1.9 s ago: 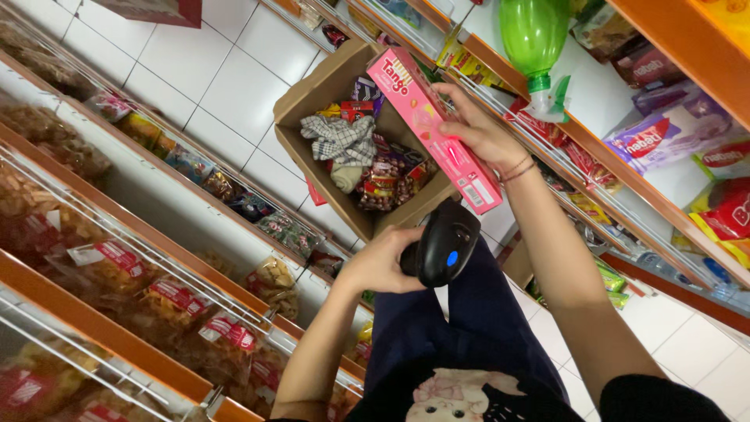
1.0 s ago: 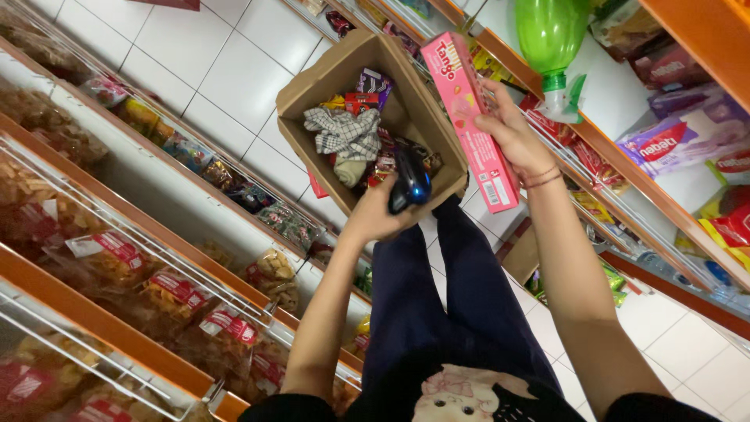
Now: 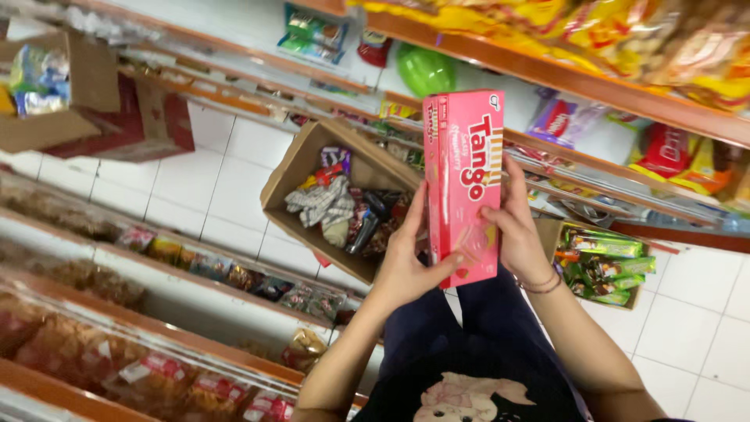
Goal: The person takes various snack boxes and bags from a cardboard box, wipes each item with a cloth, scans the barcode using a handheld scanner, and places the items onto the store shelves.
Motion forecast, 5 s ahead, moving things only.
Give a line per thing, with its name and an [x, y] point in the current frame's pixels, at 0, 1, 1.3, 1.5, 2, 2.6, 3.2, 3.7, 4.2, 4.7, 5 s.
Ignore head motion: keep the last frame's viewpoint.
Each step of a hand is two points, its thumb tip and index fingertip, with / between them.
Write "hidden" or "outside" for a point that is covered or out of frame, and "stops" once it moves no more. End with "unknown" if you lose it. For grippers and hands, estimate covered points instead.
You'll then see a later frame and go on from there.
pink Tango wafer box: [465, 188] outside outside outside outside outside outside outside hidden hidden hidden
white checkered cloth: [320, 202] [320, 202] [320, 202] [320, 202] [320, 202] [320, 202] [320, 202] [320, 202] [320, 202] [320, 202] [307, 188]
left hand: [462, 256]/[423, 175] outside outside outside outside outside outside outside [548, 228]/[549, 217] [358, 220]/[340, 202] [350, 210]/[338, 183]
right hand: [482, 210]/[500, 152] outside outside outside outside outside outside outside [618, 174]/[632, 157] [399, 180]/[396, 175] [376, 176]/[373, 176]

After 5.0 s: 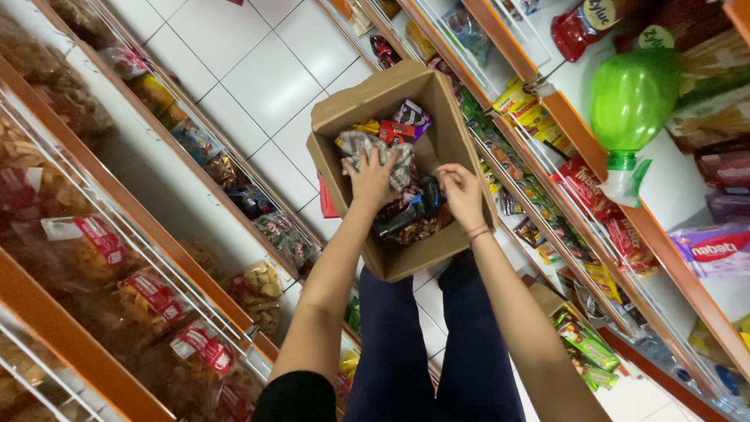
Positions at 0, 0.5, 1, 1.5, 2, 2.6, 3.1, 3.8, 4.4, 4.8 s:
white checkered cloth: [377, 157] [365, 184] [357, 184] [385, 209] stops
yellow peanut snack bag: [364, 128] [364, 128] [364, 128] [342, 142] [384, 162] [681, 301] outside outside outside outside
left hand: [388, 190]/[392, 154] [388, 214]/[384, 211] [390, 193]/[377, 184] [340, 172]/[360, 169] [391, 192]/[368, 152] [632, 304]/[630, 220] outside outside outside outside
right hand: [441, 173]/[437, 172] [391, 142]/[389, 132] [374, 135]/[371, 127] [375, 145]/[372, 143] [432, 194]/[437, 178] [585, 278]/[628, 237] outside outside outside outside

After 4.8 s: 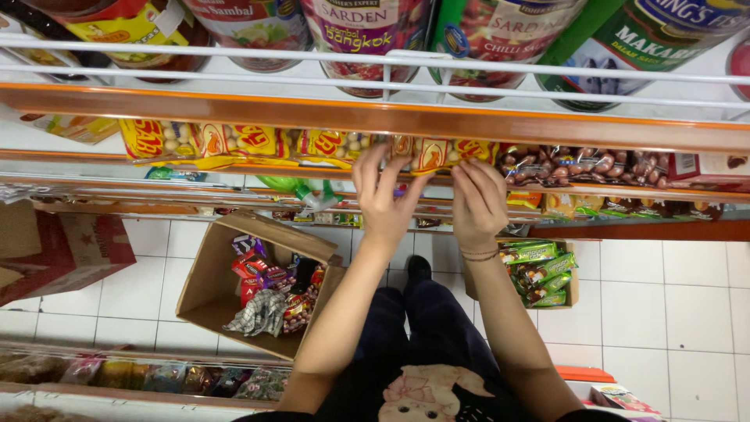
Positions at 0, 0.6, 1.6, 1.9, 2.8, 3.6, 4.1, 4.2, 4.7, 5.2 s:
white checkered cloth: [259, 313] [259, 313] [259, 313] [259, 313] [259, 313] [259, 313] [259, 313] [259, 313] [259, 313] [302, 275]
yellow peanut snack bag: [441, 156] [439, 156] [423, 149] [424, 152] hidden hidden hidden hidden hidden hidden
red Selamat chocolate wafer box: [248, 265] [248, 265] [248, 265] [248, 265] [248, 265] [283, 242] [274, 250] [273, 251] [252, 252] [322, 240]
left hand: [426, 176]/[406, 159] [440, 173]/[449, 154] [437, 176]/[439, 166] [432, 184]/[431, 174] [300, 274]/[293, 268] [302, 238]/[277, 241] [292, 246]/[270, 247] [289, 246]/[267, 248] [256, 256]/[237, 250] [296, 277]/[294, 267]
right hand: [459, 173]/[457, 168] [502, 190]/[504, 184] [476, 175]/[483, 168] [473, 184]/[483, 172] [323, 240]/[315, 236] [310, 245]/[300, 232] [306, 246]/[293, 225] [304, 247]/[293, 226] [298, 261]/[282, 242] [333, 234]/[328, 229]

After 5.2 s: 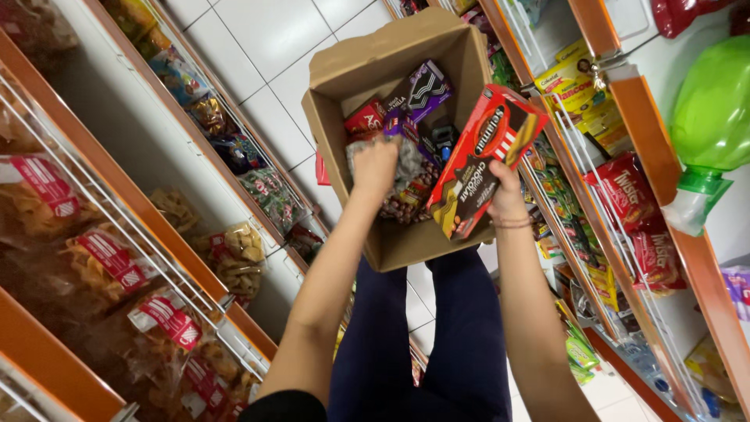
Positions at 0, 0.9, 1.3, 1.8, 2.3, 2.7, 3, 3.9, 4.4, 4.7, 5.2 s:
white checkered cloth: [393, 158] [406, 104] [406, 104] [406, 104] [406, 104] [406, 104] [406, 104] [406, 104] [406, 104] [406, 104] [405, 93]
olive green cloth: hidden [373, 158] [477, 210] [669, 406] outside [574, 386] outside outside [511, 85] [439, 171] [426, 186]
red Selamat chocolate wafer box: [486, 162] [475, 197] [502, 210] [637, 330] outside outside hidden outside [613, 350] [564, 268] [520, 213]
left hand: [386, 155]/[394, 139] [381, 170]/[382, 172] [460, 274]/[455, 220] outside outside outside/[609, 359] outside outside [508, 129]/[517, 76] [452, 187]/[443, 157] [418, 123]/[418, 88]
right hand: [494, 163]/[480, 144] [491, 192]/[477, 171] [543, 205]/[491, 171] [732, 312]/[618, 232] outside outside outside outside/[708, 262] [660, 313]/[608, 262] [600, 256]/[562, 228] [556, 206]/[527, 184]

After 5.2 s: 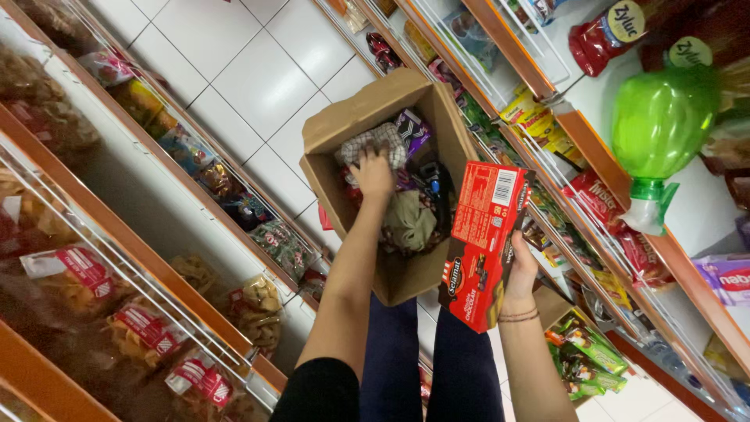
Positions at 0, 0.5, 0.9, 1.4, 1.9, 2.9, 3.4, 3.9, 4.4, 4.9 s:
white checkered cloth: [371, 145] [467, 283] [513, 272] [652, 300] outside hidden [400, 174] [397, 273] stops
red Selamat chocolate wafer box: [484, 246] [493, 233] [508, 367] outside hidden outside [527, 400] [483, 280] hidden hidden
left hand: [390, 167]/[383, 138] [434, 312]/[456, 263] [497, 293]/[491, 217] [549, 248]/[556, 167] [453, 388]/[479, 328] outside [397, 153]/[394, 146] [432, 239]/[422, 199] outside/[585, 331] outside
right hand: [521, 231]/[492, 213] [514, 220]/[469, 205] [524, 252]/[495, 211] [564, 264]/[516, 235] outside [632, 321]/[561, 248] [535, 288]/[482, 262] [502, 227]/[464, 214] outside/[602, 340] outside

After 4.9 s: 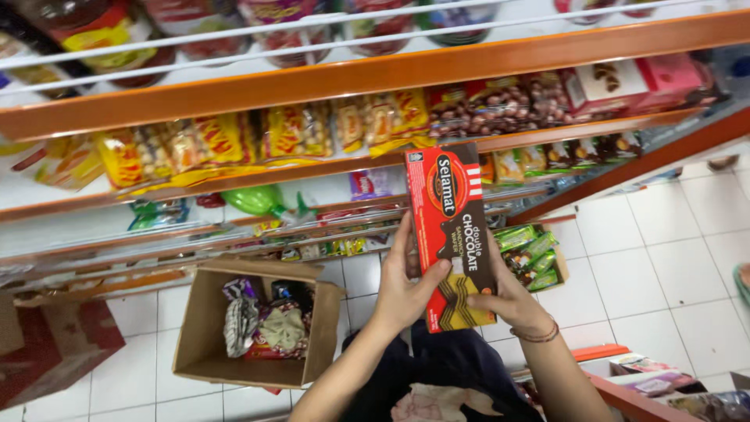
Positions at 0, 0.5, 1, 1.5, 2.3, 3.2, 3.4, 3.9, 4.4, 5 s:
black handheld barcode scanner: [293, 293] [293, 293] [293, 293] [293, 293] [293, 293] [293, 293] [293, 293] [293, 293] [293, 293] [298, 269]
red Selamat chocolate wafer box: [451, 237] outside outside outside outside outside outside hidden hidden hidden
left hand: [446, 264]/[410, 208] [707, 226]/[711, 149] outside outside [694, 70]/[706, 33] [737, 92]/outside [712, 128]/[727, 94] [425, 270]/[417, 260] [352, 267]/[343, 263] [362, 261]/[340, 260]
right hand: [469, 303]/[476, 224] [741, 208]/[738, 151] outside outside outside outside [746, 116]/[742, 117] [456, 211]/[451, 207] [356, 236]/[353, 235] [348, 244]/[345, 242]

